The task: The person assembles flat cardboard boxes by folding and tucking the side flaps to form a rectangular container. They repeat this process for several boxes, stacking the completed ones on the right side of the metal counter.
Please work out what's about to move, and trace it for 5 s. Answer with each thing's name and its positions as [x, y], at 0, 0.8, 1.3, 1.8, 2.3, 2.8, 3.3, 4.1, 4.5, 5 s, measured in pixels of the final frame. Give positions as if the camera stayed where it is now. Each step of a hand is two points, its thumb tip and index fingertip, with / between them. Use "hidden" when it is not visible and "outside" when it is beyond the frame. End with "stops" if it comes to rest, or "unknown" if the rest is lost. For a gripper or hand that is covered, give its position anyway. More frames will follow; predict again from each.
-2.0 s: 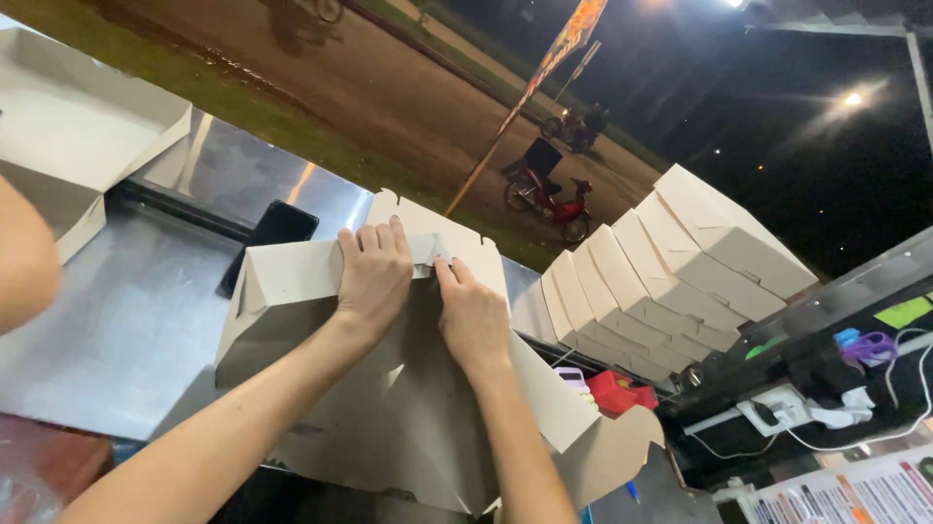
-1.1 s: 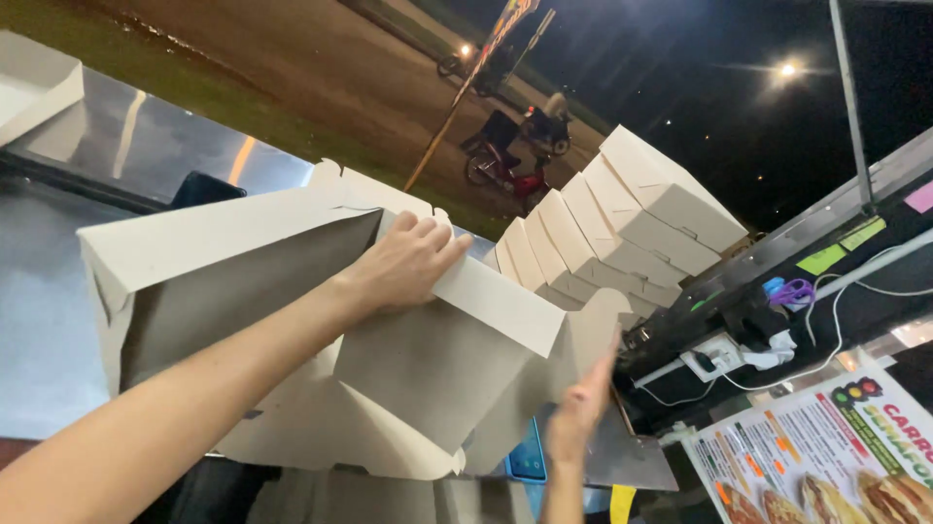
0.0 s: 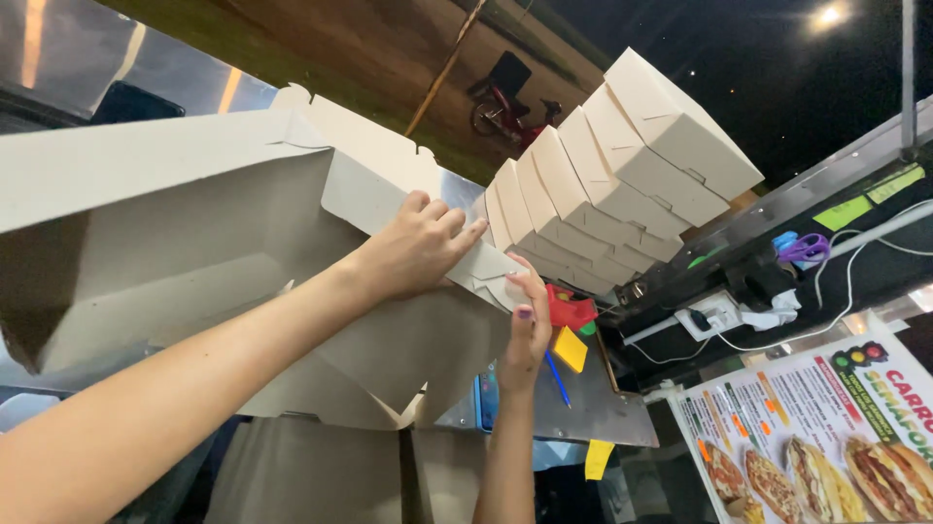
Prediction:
white cardboard folding box: [299, 269] [272, 237] [259, 222] [481, 185] [361, 278] [346, 297] [353, 306] [340, 309] [299, 321] [306, 319]
left hand: [455, 245]/[482, 224] [463, 287]/[503, 240] [489, 274]/[534, 255] outside [264, 174]/[281, 130] [162, 204]/[202, 180] [220, 255]/[191, 154] [189, 228]/[181, 207] [66, 204]/[65, 165] [344, 281]/[284, 183]
right hand: [527, 304]/[507, 276] [482, 314]/[484, 280] [505, 286]/[479, 287] [586, 237]/[610, 267] [416, 182]/[360, 107] [222, 140]/[253, 177] [257, 238]/[286, 161] [254, 226]/[259, 177] [333, 251]/[387, 164] [432, 283]/[446, 244]

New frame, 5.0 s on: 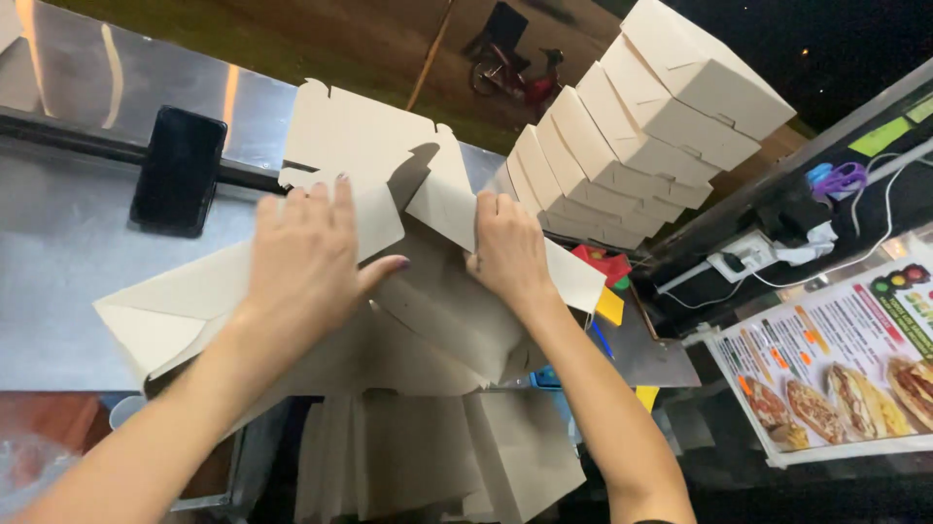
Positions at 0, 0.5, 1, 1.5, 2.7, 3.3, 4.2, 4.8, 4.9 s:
white cardboard folding box: [372, 298] [390, 305] [398, 309] [395, 296] [380, 271] [372, 311] [375, 298] [471, 238] [546, 182]
left hand: [406, 260]/[340, 176] [429, 240]/[443, 221] [461, 217]/[459, 210] [451, 211]/[450, 211] [277, 224]/[290, 208] [251, 296]/[237, 278] [317, 325]/[289, 321] [373, 300]/[358, 243] [447, 243]/[420, 181]
right hand: [476, 252]/[487, 213] [491, 252]/[486, 204] [480, 250]/[489, 205] [474, 234]/[489, 204] [470, 271]/[474, 253] [495, 319]/[484, 313] [462, 328]/[452, 350] [571, 325]/[575, 289] [639, 292]/[640, 262]

